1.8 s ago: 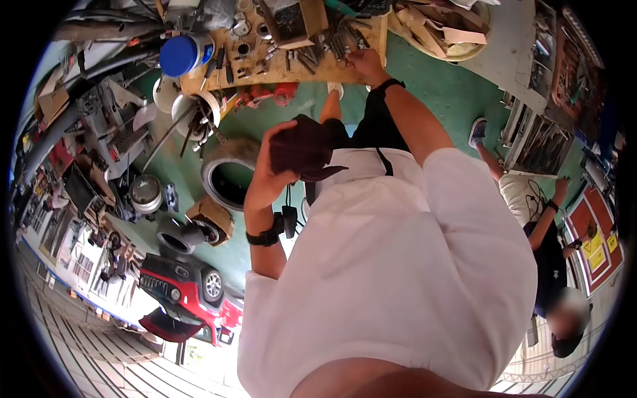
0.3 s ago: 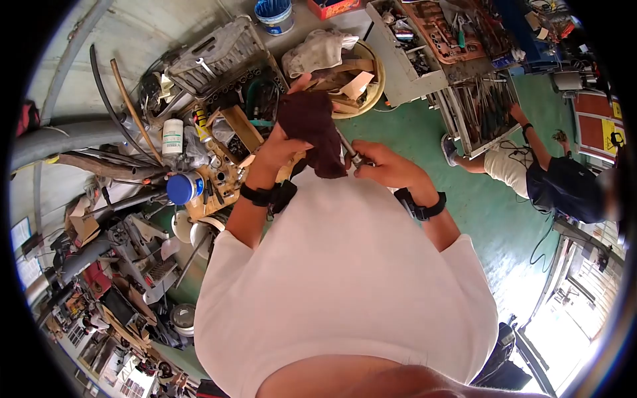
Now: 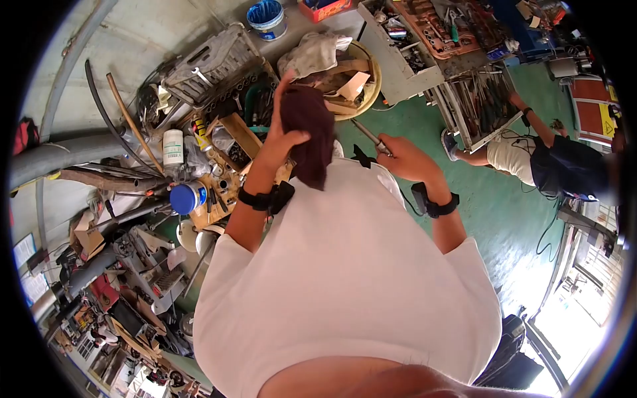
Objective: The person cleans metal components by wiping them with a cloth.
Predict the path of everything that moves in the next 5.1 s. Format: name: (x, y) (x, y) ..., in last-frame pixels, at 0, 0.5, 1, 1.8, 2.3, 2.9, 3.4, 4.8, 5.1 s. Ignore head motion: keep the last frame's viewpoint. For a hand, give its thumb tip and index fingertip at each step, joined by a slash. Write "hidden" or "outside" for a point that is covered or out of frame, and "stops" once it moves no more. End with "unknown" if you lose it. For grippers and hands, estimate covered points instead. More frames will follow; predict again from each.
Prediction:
dark maroon cloth: (310, 131) (347, 127) (345, 128) (329, 144) (266, 99) (326, 114) (318, 110) (324, 115) (327, 134)
slim silver bit socket: (371, 137) hidden hidden hidden (437, 111) hidden hidden hidden (345, 114)
left hand: (314, 137)/(294, 73) (345, 150)/(354, 104) (338, 147)/(362, 117) (329, 158)/(336, 136) (238, 108)/(260, 64) (356, 122)/(341, 94) (329, 115)/(330, 94) (338, 109)/(336, 87) (336, 121)/(335, 101)
right hand: (377, 157)/(381, 153) (354, 150)/(361, 144) (360, 145)/(366, 142) (356, 147)/(363, 146) (459, 134)/(423, 129) (363, 109)/(345, 147) (346, 158)/(334, 98) (336, 140)/(353, 77) (340, 151)/(349, 83)

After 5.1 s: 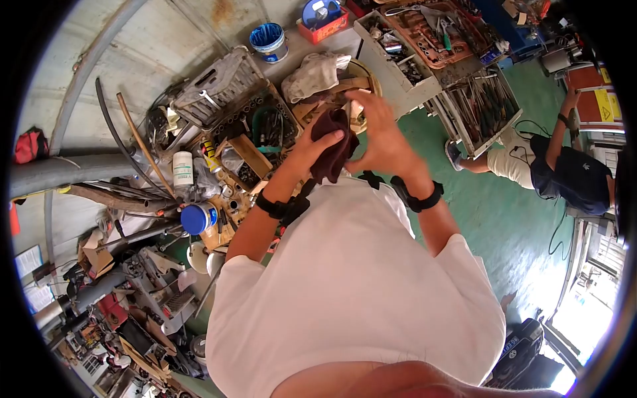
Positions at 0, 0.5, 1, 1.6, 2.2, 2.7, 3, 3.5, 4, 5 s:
dark maroon cloth: (333, 145) (318, 129) (317, 126) (327, 118) (340, 119) (332, 145) (331, 144) (364, 115) (348, 138) (391, 110)
slim silver bit socket: (349, 124) hidden hidden hidden (334, 99) (331, 129) (325, 124) (285, 124) (317, 130) (326, 114)
left hand: (341, 132)/(339, 114) (328, 114)/(325, 107) (329, 111)/(320, 89) (315, 109)/(322, 91) (343, 124)/(332, 98) (314, 118)/(322, 119) (303, 121)/(314, 117) (246, 131)/(267, 109) (324, 126)/(330, 123) (338, 118)/(304, 82)
right hand: (347, 160)/(350, 95) (330, 167)/(332, 105) (331, 128)/(324, 112) (346, 118)/(347, 117) (351, 111)/(362, 98) (348, 153)/(345, 124) (329, 145)/(328, 122) (374, 124)/(378, 100) (344, 153)/(346, 109) (390, 115)/(399, 99)

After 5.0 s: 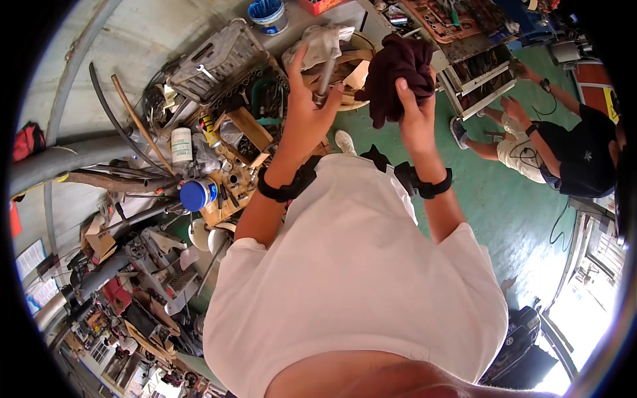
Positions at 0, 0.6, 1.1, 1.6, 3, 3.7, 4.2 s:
dark maroon cloth: (396, 75) (396, 87) (386, 84) (397, 116) (364, 149) (329, 128) (317, 133)
slim silver bit socket: (325, 78) (371, 98) (351, 119) (346, 131) hidden hidden hidden
left hand: (338, 82)/(302, 45) (352, 117)/(348, 50) (339, 131)/(344, 73) (342, 140)/(349, 97) (334, 141)/(351, 120) (330, 144)/(329, 148) (322, 143)/(322, 149)
right hand: (396, 80)/(405, 64) (433, 77)/(397, 66) (419, 91)/(374, 85) (382, 149)/(390, 92) (356, 150)/(349, 142) (341, 133)/(329, 118) (329, 134)/(313, 123)

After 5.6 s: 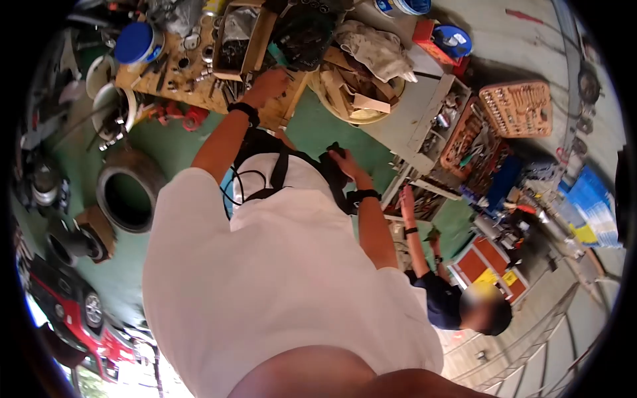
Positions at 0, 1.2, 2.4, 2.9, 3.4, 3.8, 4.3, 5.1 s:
dark maroon cloth: (335, 164) (328, 164) (363, 139) (387, 183) (393, 215) (409, 232) (389, 219) (392, 218)
thick dark bit socket with silver base: hidden hidden (340, 143) (376, 168) (401, 215) (421, 232) (398, 212) (382, 152)
left hand: (288, 78)/(282, 76) (297, 56)/(294, 41) (308, 169)/(330, 136) (351, 187)/(364, 158) (379, 221)/(401, 207) (406, 233)/(426, 222) (382, 206)/(405, 201) (380, 187)/(404, 164)
right hand: (329, 151)/(339, 149) (327, 151)/(333, 153) (398, 132)/(366, 101) (428, 185)/(400, 147) (426, 200)/(411, 187) (439, 223)/(433, 194) (416, 203)/(395, 186) (389, 210)/(423, 186)

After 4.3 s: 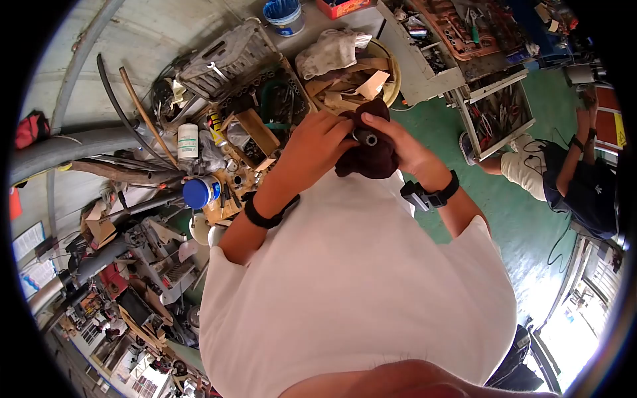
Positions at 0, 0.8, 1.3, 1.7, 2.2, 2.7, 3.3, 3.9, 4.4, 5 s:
dark maroon cloth: (371, 149) (290, 152) (319, 141) (303, 161) (333, 145) (354, 140) (393, 149) (350, 219) (364, 213) (353, 178)
thick dark bit socket with silver base: (366, 137) (248, 133) (259, 150) (254, 149) (296, 109) (316, 111) (319, 146) (323, 208) (333, 198) hidden
left hand: (349, 146)/(353, 125) (275, 145)/(268, 121) (275, 162)/(270, 136) (274, 159)/(268, 133) (310, 134)/(312, 122) (342, 154)/(334, 117) (338, 180)/(340, 151) (314, 208)/(320, 182) (321, 194)/(322, 187) (344, 204)/(342, 204)
right hand: (365, 116)/(350, 123) (282, 151)/(275, 117) (319, 109)/(306, 91) (285, 150)/(280, 123) (310, 130)/(308, 107) (328, 135)/(336, 114) (378, 130)/(392, 115) (345, 193)/(336, 199) (344, 205)/(339, 198) (349, 190)/(344, 183)

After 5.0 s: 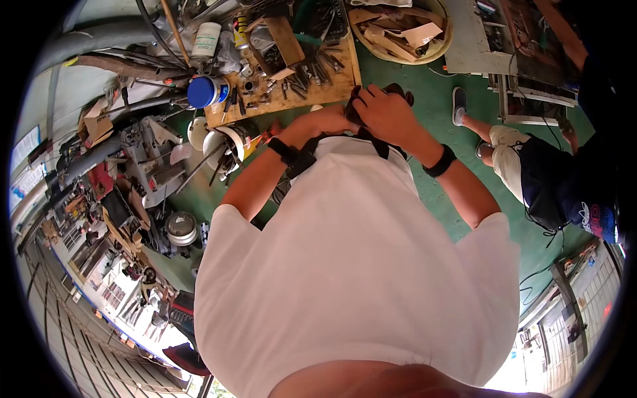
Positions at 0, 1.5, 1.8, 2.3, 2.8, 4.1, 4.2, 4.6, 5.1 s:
dark maroon cloth: (376, 104) (286, 122) (330, 135) (322, 133) (298, 98) (390, 169) (383, 168) (383, 148) (370, 103)
thick dark bit socket with silver base: hidden (284, 123) (285, 117) (286, 106) (287, 95) hidden hidden hidden hidden
left hand: (357, 131)/(354, 131) (274, 126)/(278, 118) (293, 118)/(304, 107) (296, 102)/(302, 95) (284, 102)/(278, 93) (307, 21)/(296, 15) (312, 19)/(299, 12) (308, 32)/(305, 29) (313, 29)/(311, 27)
right hand: (368, 115)/(365, 106) (278, 135)/(291, 122) (317, 120)/(314, 119) (297, 121)/(300, 117) (291, 112)/(303, 108) (387, 156)/(394, 162) (381, 155)/(389, 159) (379, 137)/(390, 142) (362, 98)/(378, 101)

